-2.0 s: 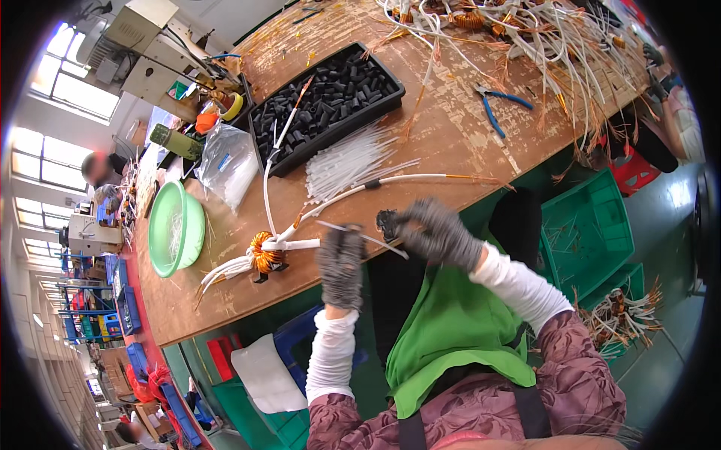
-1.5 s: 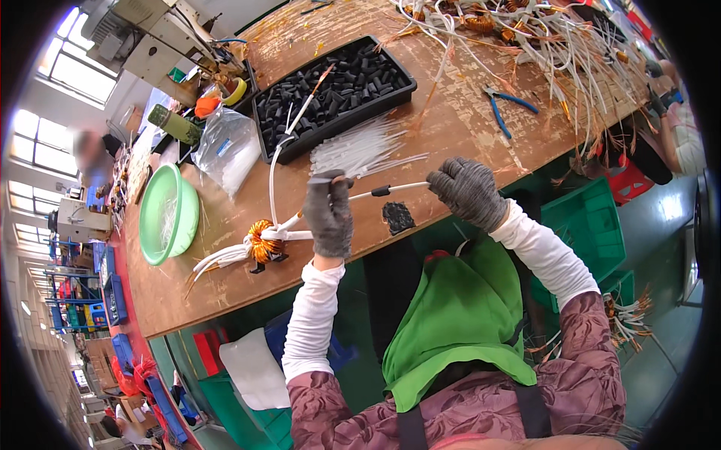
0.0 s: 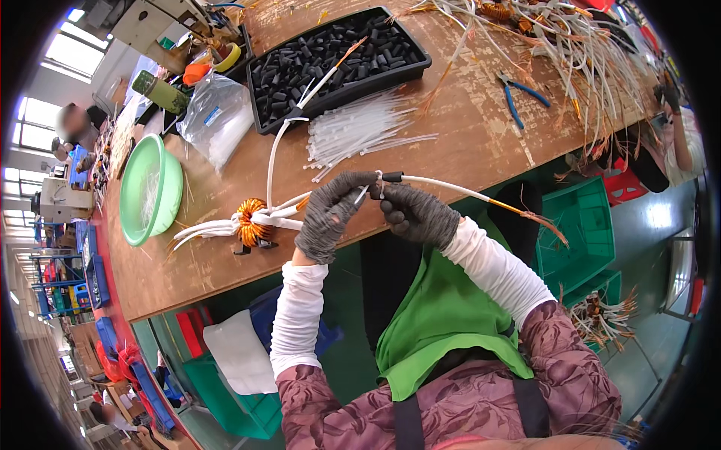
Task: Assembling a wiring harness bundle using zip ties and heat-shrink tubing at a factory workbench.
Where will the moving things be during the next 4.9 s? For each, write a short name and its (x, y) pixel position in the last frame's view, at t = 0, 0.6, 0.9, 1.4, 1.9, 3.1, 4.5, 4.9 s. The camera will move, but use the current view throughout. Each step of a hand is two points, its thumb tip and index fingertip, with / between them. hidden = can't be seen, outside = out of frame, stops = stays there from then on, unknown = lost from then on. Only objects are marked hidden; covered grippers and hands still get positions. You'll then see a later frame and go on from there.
copper toroid coil with white sleeved leads: (252, 222) (251, 222) (250, 223) (252, 221) (255, 219) (269, 219) (260, 219) (261, 218)
white zip tie: (367, 189) (375, 184) (376, 178) (384, 191) (381, 216) (369, 234) stops
white zip tie: hidden hidden hidden hidden hidden (455, 194) (400, 159) (392, 174)
left hand: (367, 191)/(378, 180) (364, 179)/(365, 168) (381, 195)/(385, 188) (380, 214)/(387, 201) (382, 200)/(388, 187) (421, 242)/(420, 234) (406, 161)/(409, 168) (397, 177)/(404, 168)
right hand: (390, 188)/(382, 194) (390, 191)/(379, 198) (394, 195)/(384, 197) (386, 224)/(381, 212) (384, 244)/(389, 247) (436, 241)/(433, 230) (420, 197)/(408, 199) (407, 182)/(401, 199)

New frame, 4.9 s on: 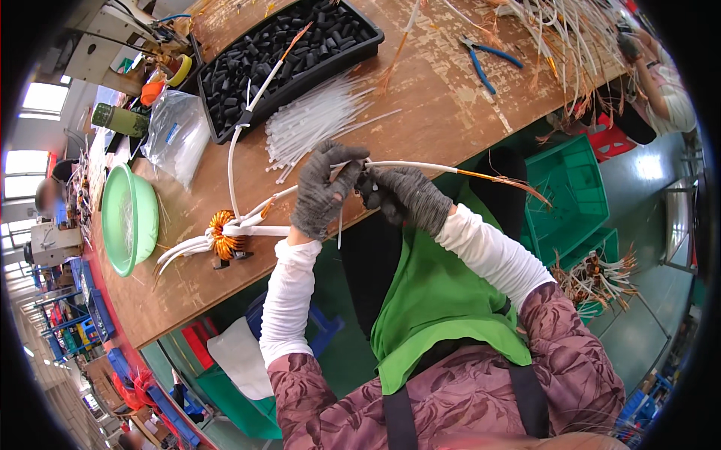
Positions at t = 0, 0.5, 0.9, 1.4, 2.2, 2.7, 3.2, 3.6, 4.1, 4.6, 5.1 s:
copper toroid coil with white sleeved leads: (226, 234) (224, 234) (226, 233) (231, 225) (222, 241) (224, 249) (226, 238) (225, 239) (235, 244) (227, 237) (224, 239)
white zip tie: (355, 163) (359, 174) (364, 175) (371, 162) hidden hidden (388, 198) (388, 210) (404, 221) (394, 206) (390, 230)
left hand: (359, 166)/(365, 155) (356, 176)/(359, 164) (356, 175)/(357, 164) (368, 180)/(369, 171) (381, 183)/(377, 173) (383, 201)/(386, 187) (389, 186)/(388, 172) (389, 185)/(378, 169) (394, 193)/(389, 182) (390, 184)/(385, 170) (390, 191)/(382, 176)
right hand: (373, 169)/(369, 187) (374, 181)/(367, 189) (377, 179)/(364, 188) (380, 174)/(365, 182) (384, 191)/(378, 190) (394, 197)/(382, 194) (392, 230)/(398, 232) (424, 172)/(424, 152) (438, 186)/(434, 181) (407, 201)/(412, 197) (383, 206)/(383, 218)

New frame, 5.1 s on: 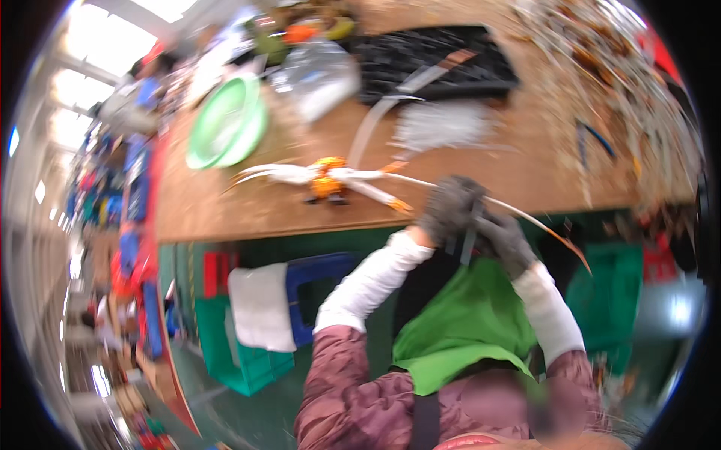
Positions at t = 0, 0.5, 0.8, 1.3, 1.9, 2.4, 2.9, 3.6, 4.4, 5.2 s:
copper toroid coil with white sleeved leads: (328, 179) (336, 178) (333, 174) (323, 183) (327, 180) (321, 180) (339, 178) (332, 178) (328, 178) (351, 178)
blue-handled cutting pliers: (589, 139) (589, 139) (589, 139) (584, 139) (578, 135) (560, 172) (506, 187) (496, 176) (483, 178) (442, 94)
white zip tie: (447, 241) (447, 241) (447, 241) (447, 241) (458, 240) (458, 210) (457, 177) (431, 159) hidden hidden
white zip tie: (469, 242) (464, 247) (457, 235) (466, 232) (472, 230) hidden hidden hidden (440, 170) hidden
left hand: (485, 208)/(484, 194) (479, 216)/(486, 202) (472, 209)/(479, 198) (437, 231)/(443, 202) (480, 223)/(488, 203) (469, 201)/(475, 196) (472, 185)/(474, 191) (432, 156)/(445, 166) (436, 160)/(447, 170) (415, 91)/(404, 75)
right hand: (480, 215)/(474, 226) (475, 221)/(476, 231) (478, 213)/(476, 223) (586, 160)/(605, 136) (584, 149)/(595, 135) (567, 195)/(564, 172) (534, 194)/(519, 164) (520, 176)/(507, 154) (499, 176)/(496, 161) (467, 107)/(455, 77)

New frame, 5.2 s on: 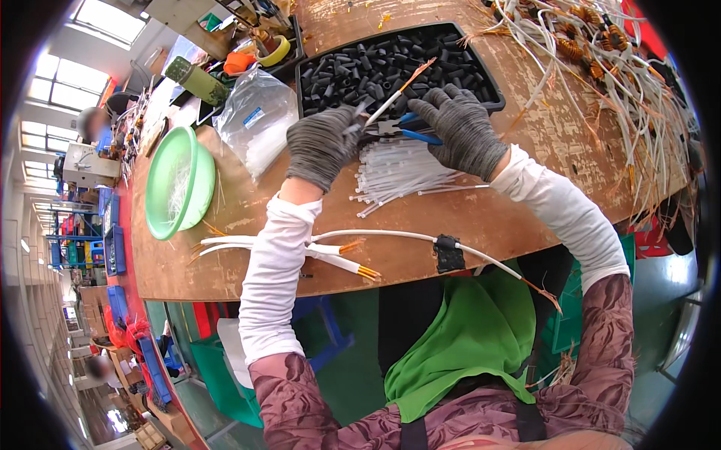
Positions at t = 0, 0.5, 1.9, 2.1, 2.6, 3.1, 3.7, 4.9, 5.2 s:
copper toroid coil with white sleeved leads: (310, 245) (296, 246) (294, 244) (286, 252) (277, 259) (277, 259) (276, 263) (275, 273) (318, 348)
blue-handled cutting pliers: (403, 127) (374, 123) (358, 133) (349, 136) (492, 170) (568, 171) (571, 188) stops
left hand: (369, 130)/(354, 110) (335, 114)/(331, 117) (323, 113)/(325, 115) (324, 124)/(322, 116) (156, 172)/(132, 167) (237, 182)/(232, 166) (330, 200)/(332, 187) (334, 310)/(356, 301) (331, 315)/(350, 286)
right hand: (436, 138)/(418, 103) (407, 132)/(389, 95) (386, 120)/(360, 100) (377, 125)/(360, 110) (515, 175)/(502, 152) (576, 183)/(581, 159) (582, 192)/(586, 172) (360, 279)/(356, 272) (403, 364)/(403, 362)

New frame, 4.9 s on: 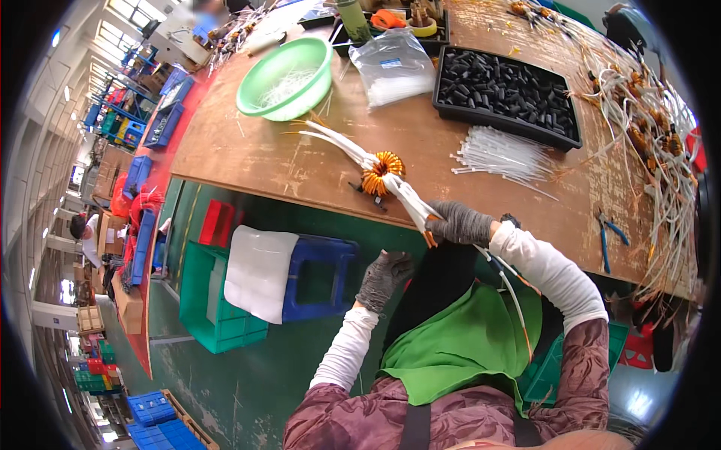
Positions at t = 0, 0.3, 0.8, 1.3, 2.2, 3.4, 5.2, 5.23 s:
copper toroid coil with white sleeved leads: (382, 174) (388, 257) (119, 178) (467, 219) (485, 207) (479, 210) (498, 199) (499, 198)
left hand: (384, 251)/(404, 255) (387, 249)/(418, 230) (132, 180)/(162, 141) (461, 226)/(476, 194) (474, 201)/(478, 176) (481, 194)/(481, 169) (514, 231)/(522, 214) (516, 230)/(521, 216)
right hand: (431, 226)/(427, 222) (446, 310)/(441, 313) (478, 281)/(467, 240) (497, 228)/(499, 217) (524, 294)/(528, 282) (496, 411)/(502, 408) (529, 223)/(533, 223) (530, 226)/(534, 225)

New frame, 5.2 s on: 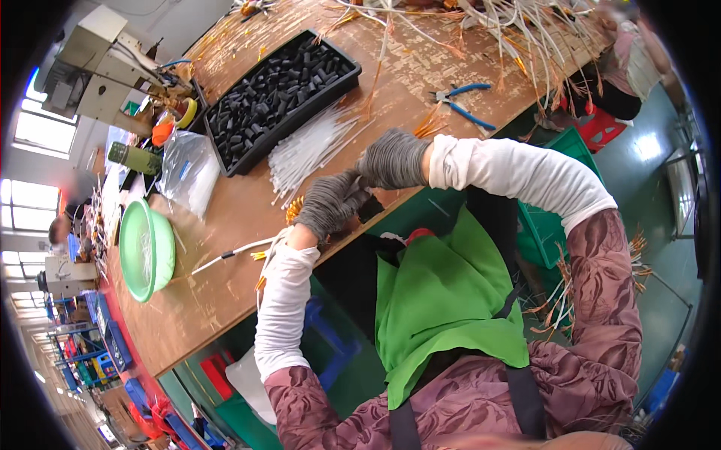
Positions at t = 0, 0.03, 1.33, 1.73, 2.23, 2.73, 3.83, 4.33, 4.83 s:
copper toroid coil with white sleeved leads: (302, 211) (303, 210) (302, 216) (306, 216) (307, 219) (324, 226) (317, 227) (301, 215) (304, 217)
left hand: (368, 196)/(363, 176) (369, 194)/(364, 177) (347, 180)/(344, 191) (362, 198)/(362, 203) (372, 189)/(361, 194) (387, 199)/(377, 198) (386, 202)/(376, 201) (367, 188)/(357, 187) (369, 167)/(373, 171)
right hand: (372, 177)/(378, 171) (377, 178)/(382, 171) (401, 189)/(405, 173) (440, 185)/(445, 178) (458, 34)/(466, 30) (293, 112)/(296, 95) (279, 46)/(278, 58) (358, 30)/(354, 38) (297, 22)/(296, 30)

